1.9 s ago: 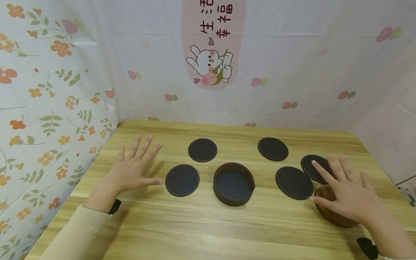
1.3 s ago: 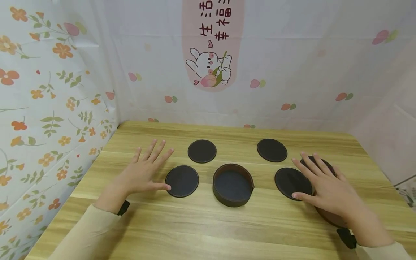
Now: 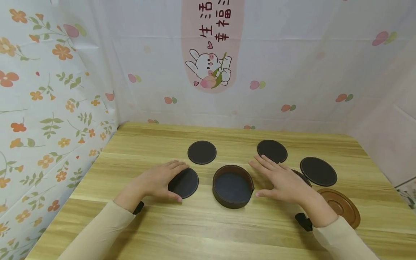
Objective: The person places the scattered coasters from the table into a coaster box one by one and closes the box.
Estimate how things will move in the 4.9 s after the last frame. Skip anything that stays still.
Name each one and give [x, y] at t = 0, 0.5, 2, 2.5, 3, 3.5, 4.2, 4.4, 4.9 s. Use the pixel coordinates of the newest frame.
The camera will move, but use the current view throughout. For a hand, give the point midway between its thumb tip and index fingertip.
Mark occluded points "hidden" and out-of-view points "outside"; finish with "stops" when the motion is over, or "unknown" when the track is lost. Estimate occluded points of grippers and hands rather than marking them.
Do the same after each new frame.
round black coaster: [183, 183] [183, 183] [183, 184] [184, 184] [188, 184] [194, 183] [208, 180] [212, 180] [223, 182]
left hand: [187, 184] [187, 185] [187, 184] [188, 185] [192, 187] [198, 186] [212, 184] [216, 184] [228, 185]

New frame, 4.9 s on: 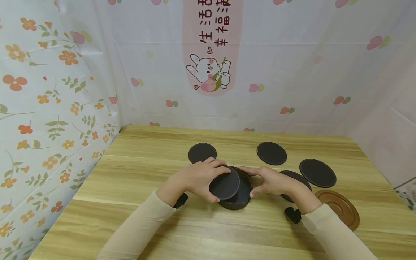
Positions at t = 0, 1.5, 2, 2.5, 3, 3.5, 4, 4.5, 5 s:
round black coaster: [223, 183] [234, 188] stops
left hand: [227, 186] [238, 186] [219, 174] [202, 158] [201, 154] [206, 154] [207, 154] [205, 156] [200, 158]

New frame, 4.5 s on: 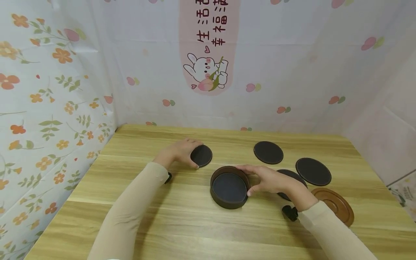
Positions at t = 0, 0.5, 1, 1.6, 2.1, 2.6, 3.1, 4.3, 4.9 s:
round black coaster: [200, 155] [194, 157] [193, 161] [196, 164] [201, 166] [207, 168] [216, 173] [231, 183] [232, 184]
left hand: [203, 155] [197, 157] [196, 162] [199, 166] [204, 167] [210, 171] [219, 176] [234, 186] [235, 186]

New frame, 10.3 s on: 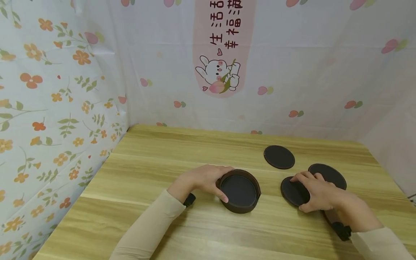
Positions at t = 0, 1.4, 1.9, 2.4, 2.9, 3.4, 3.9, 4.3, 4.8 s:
round black coaster: [298, 192] [286, 185] [275, 184] [259, 184] [245, 186] [238, 187] stops
right hand: [297, 196] [285, 188] [272, 188] [257, 188] [244, 190] [237, 191] [240, 190] [253, 184] [267, 175]

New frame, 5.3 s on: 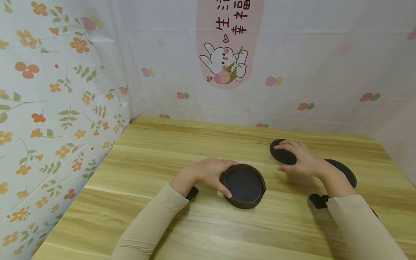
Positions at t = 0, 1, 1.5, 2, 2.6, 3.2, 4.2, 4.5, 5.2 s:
round black coaster: [285, 152] [284, 151] [284, 151] [285, 153] [290, 157] [284, 161] [257, 176] [249, 182] [243, 183]
right hand: [279, 158] [281, 152] [282, 154] [283, 155] [287, 159] [281, 162] [254, 180] [246, 185] [241, 190]

